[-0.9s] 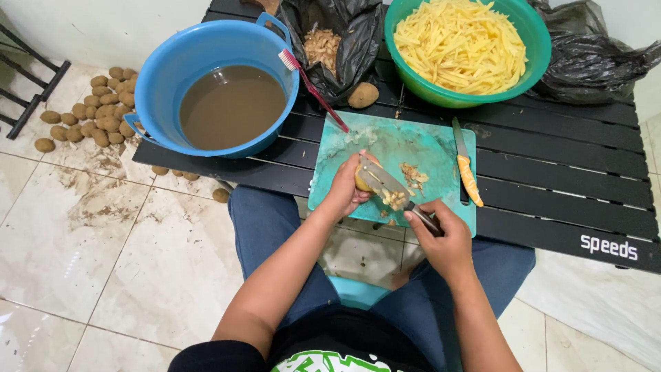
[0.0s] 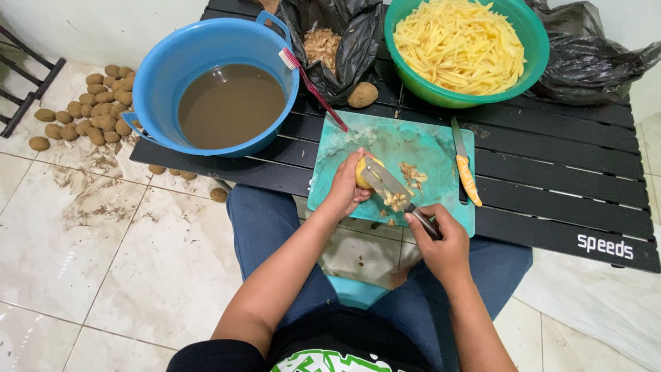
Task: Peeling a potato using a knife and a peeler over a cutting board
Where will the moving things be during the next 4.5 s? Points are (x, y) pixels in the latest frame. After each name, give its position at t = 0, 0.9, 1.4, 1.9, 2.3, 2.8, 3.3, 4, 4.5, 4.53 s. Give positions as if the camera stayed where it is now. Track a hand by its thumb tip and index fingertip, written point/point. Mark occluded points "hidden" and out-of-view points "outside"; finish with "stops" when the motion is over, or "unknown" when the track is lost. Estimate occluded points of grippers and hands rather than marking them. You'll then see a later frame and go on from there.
peeled yellow potato: (366, 174) (370, 179) (367, 173) (368, 174) (370, 175) (378, 176) (364, 164) (360, 155) (354, 160) (354, 160)
wide-bladed steel peeler knife: (398, 196) (400, 189) (400, 187) (393, 188) (393, 186) (408, 172) (407, 197) (430, 174) (422, 172) (422, 172)
left hand: (362, 149)/(374, 161) (366, 153)/(373, 165) (359, 150)/(371, 160) (361, 152)/(371, 158) (363, 154)/(373, 158) (365, 154)/(380, 163) (352, 145)/(366, 153) (361, 172)/(365, 147) (415, 179)/(409, 154) (417, 180)/(410, 155)
right hand: (408, 216)/(418, 220) (410, 211)/(420, 215) (413, 209)/(419, 213) (402, 209)/(408, 216) (403, 206)/(407, 217) (416, 191)/(421, 200) (418, 218)/(425, 224) (434, 206)/(446, 199) (424, 206)/(434, 198) (424, 206)/(435, 198)

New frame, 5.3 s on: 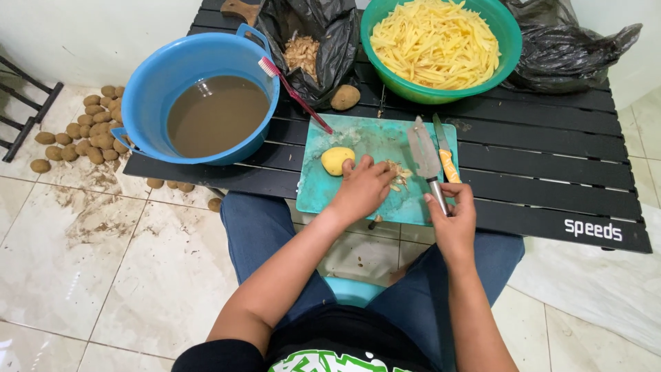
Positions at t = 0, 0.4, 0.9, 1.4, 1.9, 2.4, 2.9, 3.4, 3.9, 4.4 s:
wide-bladed steel peeler knife: (428, 163) (439, 168) (436, 178) (438, 180) (442, 180) (437, 182) (439, 185) (440, 185) (420, 194) (423, 194)
left hand: (389, 182)/(390, 179) (384, 178)/(383, 170) (381, 220)/(378, 204) (375, 197)/(379, 194) (371, 222)/(371, 208) (359, 190)/(361, 188) (351, 181)/(355, 181) (380, 190)/(386, 189) (354, 180)/(351, 175) (355, 177)/(350, 176)
right hand: (429, 196)/(442, 189) (439, 200)/(454, 193) (438, 210)/(451, 203) (438, 212)/(453, 204) (444, 213)/(456, 206) (439, 215)/(451, 208) (441, 217)/(453, 211) (443, 217)/(454, 211) (429, 228)/(437, 217) (432, 227)/(439, 218)

